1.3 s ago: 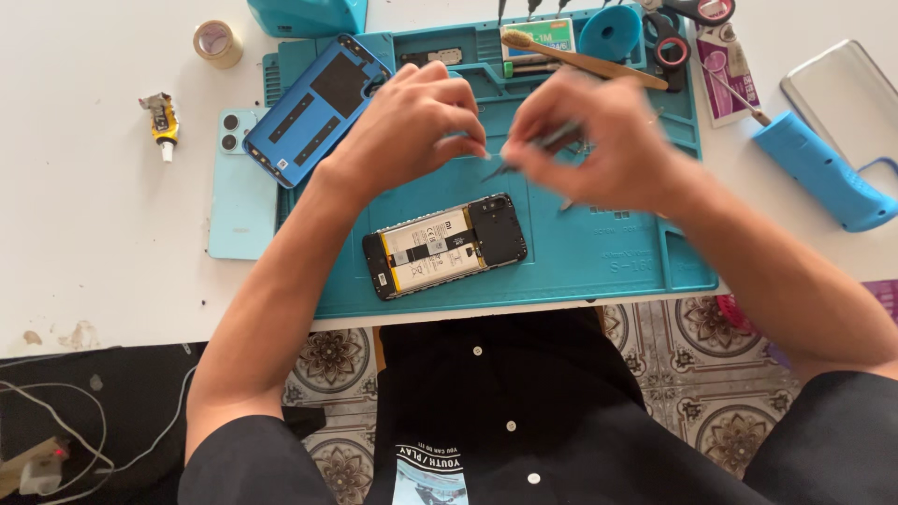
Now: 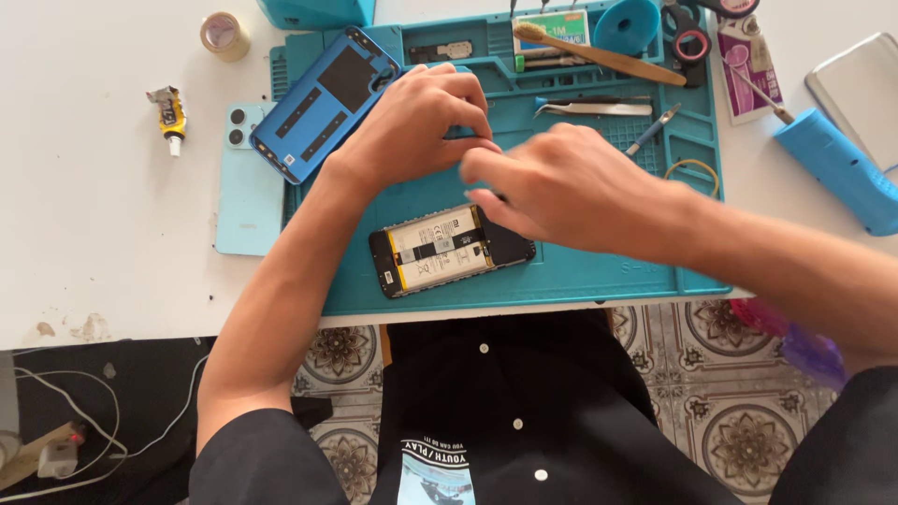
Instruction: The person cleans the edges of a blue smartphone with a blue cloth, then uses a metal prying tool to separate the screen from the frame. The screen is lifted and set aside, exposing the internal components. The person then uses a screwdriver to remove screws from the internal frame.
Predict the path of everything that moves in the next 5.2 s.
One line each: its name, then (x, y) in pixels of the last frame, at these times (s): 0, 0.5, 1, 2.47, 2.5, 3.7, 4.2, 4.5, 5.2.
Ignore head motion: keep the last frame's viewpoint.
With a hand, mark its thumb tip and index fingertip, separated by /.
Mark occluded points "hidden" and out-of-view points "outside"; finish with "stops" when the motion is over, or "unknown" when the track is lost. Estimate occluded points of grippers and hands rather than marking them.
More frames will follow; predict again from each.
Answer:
small black and blue screwdriver: hidden hidden (488, 180) (505, 136) (509, 120) (531, 190) (534, 225) (531, 229) (532, 235)
left hand: (478, 151)/(478, 143) (468, 145)/(484, 127) (471, 140)/(486, 127) (464, 123)/(472, 111) (465, 130)/(474, 115) (477, 155)/(475, 144) (489, 155)/(478, 145) stops
right hand: (487, 201)/(490, 184) (476, 211)/(473, 171) (482, 217)/(480, 155) (493, 149)/(495, 127) (497, 138)/(497, 116) (525, 211)/(536, 196) (538, 242)/(529, 235) (532, 248)/(524, 243) (537, 249)/(539, 246)

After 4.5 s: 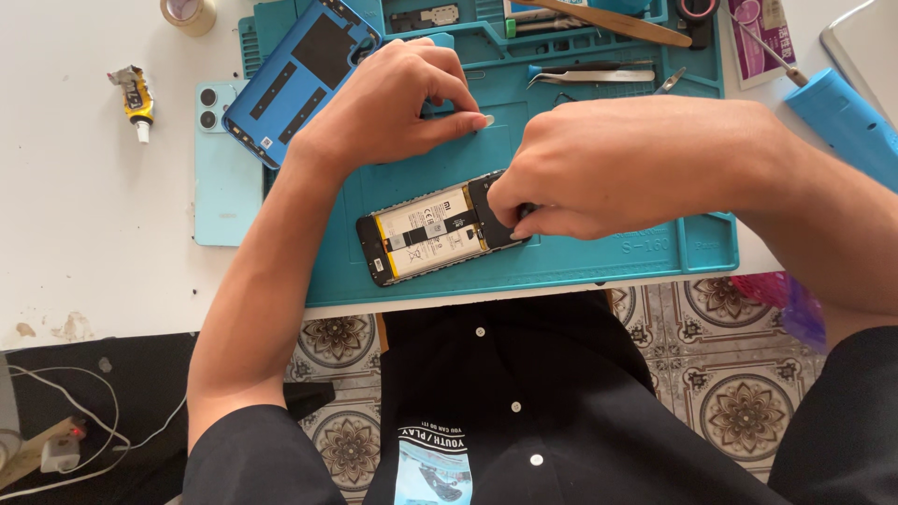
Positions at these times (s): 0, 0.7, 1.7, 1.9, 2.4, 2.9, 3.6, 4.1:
small black and blue screwdriver: (526, 209) (528, 215) (543, 224) (540, 226) (538, 226) (571, 150) (557, 184) (553, 187)
left hand: (481, 127)/(469, 117) (482, 128)/(470, 119) (483, 121)/(471, 115) (483, 121)/(471, 116) (484, 123)/(470, 116) (481, 101)/(483, 93) (493, 147)/(490, 134) (493, 147)/(493, 134)
right hand: (528, 230)/(520, 224) (533, 230)/(535, 227) (561, 258)/(622, 221) (558, 249)/(619, 222) (556, 246)/(597, 207) (577, 184)/(612, 144) (562, 209)/(572, 181) (565, 206)/(572, 181)

